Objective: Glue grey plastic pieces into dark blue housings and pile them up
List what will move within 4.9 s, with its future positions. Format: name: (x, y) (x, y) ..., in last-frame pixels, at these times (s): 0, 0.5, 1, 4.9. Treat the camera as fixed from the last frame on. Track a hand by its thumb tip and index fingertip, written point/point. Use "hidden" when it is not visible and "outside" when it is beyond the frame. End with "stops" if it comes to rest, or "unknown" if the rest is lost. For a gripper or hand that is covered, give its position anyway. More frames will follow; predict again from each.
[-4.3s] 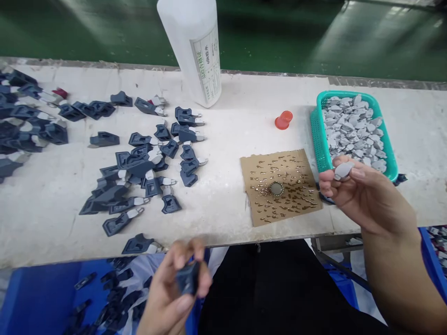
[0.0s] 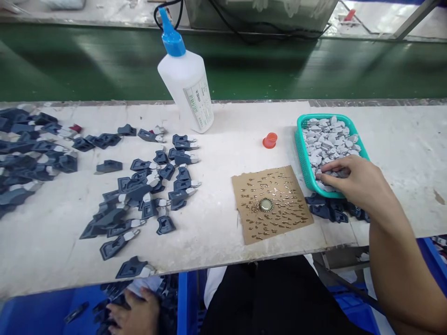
grey plastic piece: (320, 174) (341, 178) (309, 199) hidden
right hand: (317, 175)/(321, 174) (337, 183)/(337, 172) (308, 206)/(307, 194) unknown

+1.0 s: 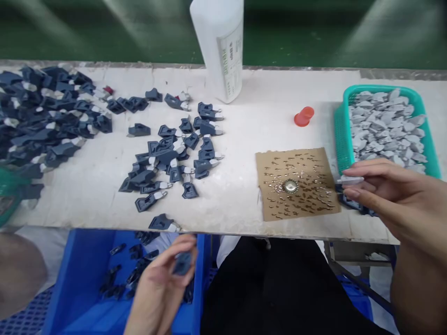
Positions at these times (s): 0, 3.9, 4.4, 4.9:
dark blue housing: (182, 263) hidden hidden (207, 147)
grey plastic piece: (351, 180) hidden hidden (220, 149)
left hand: (164, 262)/(185, 247) (168, 248)/(154, 249) (161, 258)/(154, 261) unknown

